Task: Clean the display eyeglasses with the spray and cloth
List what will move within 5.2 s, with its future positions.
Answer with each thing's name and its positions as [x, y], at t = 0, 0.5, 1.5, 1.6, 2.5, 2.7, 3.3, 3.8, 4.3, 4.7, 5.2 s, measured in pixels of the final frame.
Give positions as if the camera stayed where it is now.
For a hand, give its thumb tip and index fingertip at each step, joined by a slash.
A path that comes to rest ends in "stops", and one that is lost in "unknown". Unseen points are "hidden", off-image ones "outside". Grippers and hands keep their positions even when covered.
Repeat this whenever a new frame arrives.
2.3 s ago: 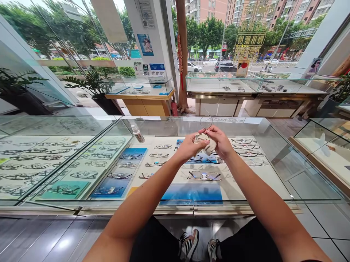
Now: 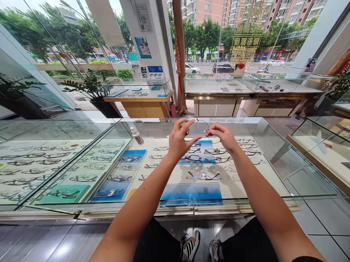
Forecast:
round wire-rimmed eyeglasses: [207, 128] [205, 133] [202, 129] [201, 128] [202, 74] [202, 74] [203, 80] [205, 82] stops
beige cleaning cloth: [184, 130] [187, 134] [184, 133] [182, 131] [161, 86] [163, 89] [167, 93] [167, 94] [166, 94] [167, 94] [169, 95]
left hand: [202, 136]/[193, 120] [203, 138]/[199, 125] [201, 134]/[189, 125] [199, 133]/[187, 123] [195, 91]/[170, 61] [198, 94]/[175, 65] [195, 98]/[183, 74] [193, 96]/[182, 79] stops
right hand: [208, 130]/[210, 133] [207, 134]/[209, 137] [210, 129]/[210, 125] [210, 130]/[211, 122] [214, 90]/[225, 54] [215, 94]/[224, 61] [215, 95]/[222, 72] [216, 95]/[224, 74] [217, 98]/[222, 79] stops

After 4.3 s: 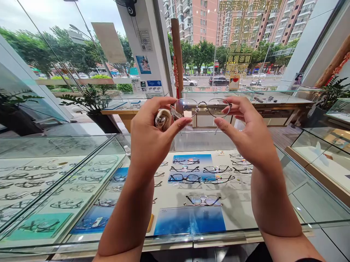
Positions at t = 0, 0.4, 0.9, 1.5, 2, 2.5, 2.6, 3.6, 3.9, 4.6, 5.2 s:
beige cleaning cloth: [163, 119] [164, 120] [166, 120] [166, 120] [162, 120] [161, 118] [161, 118] [168, 121] [168, 122] [167, 120] [170, 119]
left hand: [193, 122]/[180, 104] [195, 122]/[180, 102] [193, 121]/[179, 102] [192, 119]/[181, 103] [191, 120]/[178, 101] [190, 117]/[180, 104] [191, 117]/[179, 102] [193, 114]/[176, 91] [192, 115]/[174, 90] [191, 112]/[174, 89] [194, 112]/[179, 92]
right hand: [216, 121]/[220, 101] [216, 122]/[220, 102] [217, 121]/[221, 102] [217, 120]/[221, 100] [216, 120]/[219, 101] [217, 120]/[222, 99] [217, 120]/[222, 99] [217, 116]/[223, 89] [218, 116]/[223, 88] [220, 114]/[225, 89] [240, 102]/[227, 95]

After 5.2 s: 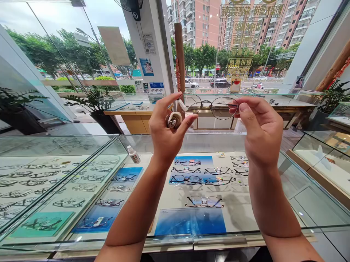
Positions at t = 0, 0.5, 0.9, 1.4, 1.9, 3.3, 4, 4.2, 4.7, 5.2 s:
round wire-rimmed eyeglasses: [207, 106] [207, 104] [208, 104] [207, 105] [208, 104] [200, 115] [211, 128] [213, 122] [208, 119] [204, 119]
beige cleaning cloth: [174, 120] [172, 119] [171, 120] [171, 121] [170, 123] [173, 122] [188, 128] [183, 125] [191, 130] [190, 127]
left hand: [197, 114]/[183, 95] [199, 117]/[178, 98] [198, 117]/[178, 102] [189, 114]/[178, 97] [184, 118]/[178, 95] [195, 117]/[183, 101] [213, 129]/[198, 104] [202, 116]/[186, 101] [212, 118]/[205, 126] [206, 119]/[203, 126]
right hand: [243, 105]/[229, 98] [241, 104]/[234, 102] [243, 105]/[236, 102] [240, 105]/[235, 102] [241, 104]/[235, 101] [222, 112]/[221, 110] [208, 124]/[210, 130] [215, 119]/[214, 124] [208, 120]/[208, 122] [204, 125]/[204, 125]

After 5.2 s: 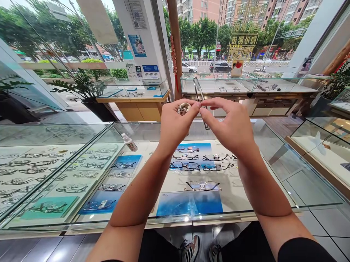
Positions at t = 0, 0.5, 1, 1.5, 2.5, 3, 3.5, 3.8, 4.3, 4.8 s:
round wire-rimmed eyeglasses: [201, 102] [216, 142] hidden hidden hidden hidden hidden hidden hidden hidden
beige cleaning cloth: [184, 109] [184, 120] [185, 126] [185, 130] [136, 174] stops
black-framed eyeglasses: [184, 166] [184, 166] [184, 166] [184, 166] [188, 168] [181, 150] [193, 141] stops
left hand: [203, 102]/[200, 110] [213, 141]/[213, 143] [219, 148]/[220, 148] [181, 133]/[188, 131] [185, 166]/[186, 163] [183, 142]/[178, 143] [194, 140]/[190, 141] [196, 141]/[192, 143] stops
right hand: [201, 109]/[201, 110] [225, 88]/[238, 118] [220, 95]/[258, 118] [204, 108]/[222, 134] [212, 130]/[225, 139] [211, 130]/[225, 139] [199, 144]/[207, 141] [196, 146]/[206, 144] [198, 144]/[208, 143] [198, 143]/[209, 141]

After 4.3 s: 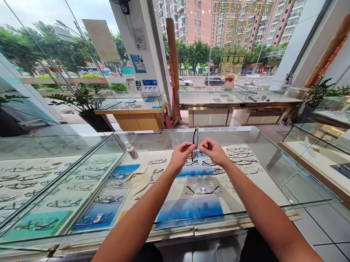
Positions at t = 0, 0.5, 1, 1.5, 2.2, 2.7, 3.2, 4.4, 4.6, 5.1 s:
black-framed eyeglasses: [195, 145] [196, 146] [198, 147] [196, 146] [197, 147] [195, 141] [192, 144] [205, 141] stops
small spray bottle: [131, 151] [131, 151] [131, 151] [131, 151] [131, 151] [131, 151] [131, 151] [131, 151] [129, 147] [142, 143]
left hand: [197, 145]/[194, 147] [198, 146]/[194, 146] [201, 149]/[195, 150] [197, 146]/[193, 147] [200, 147]/[196, 149] [192, 141]/[188, 143] [194, 144]/[190, 145] [130, 142]/[129, 137] [135, 145]/[122, 145] [147, 141]/[144, 139]
right hand: [198, 147]/[207, 148] [198, 146]/[208, 146] [197, 149]/[207, 147] [202, 144]/[209, 144] [199, 143]/[207, 136] [206, 145]/[207, 134] [190, 154]/[191, 144] [199, 146]/[196, 142] [200, 144]/[197, 140] [201, 143]/[197, 140]

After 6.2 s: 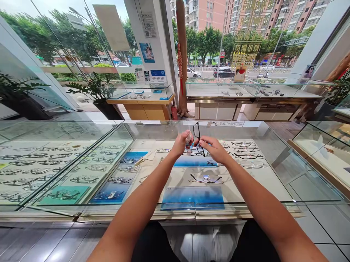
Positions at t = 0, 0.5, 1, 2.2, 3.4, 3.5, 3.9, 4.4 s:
beige cleaning cloth: [145, 162] [145, 162] [145, 162] [145, 162] [150, 160] [153, 161] [170, 155] [192, 141]
black-framed eyeglasses: [199, 139] [203, 135] [200, 137] [205, 133] stops
small spray bottle: [189, 138] [191, 142] [186, 137] [155, 134] stops
left hand: [190, 129]/[191, 142] [195, 133]/[194, 145] [190, 128]/[191, 140] [160, 134]/[150, 129] [155, 141]/[152, 144] [159, 146]/[157, 141] [175, 131]/[173, 134] [188, 123]/[183, 129]
right hand: [198, 141]/[194, 146] [202, 135]/[196, 140] [201, 137]/[196, 142] [204, 134]/[199, 138] stops

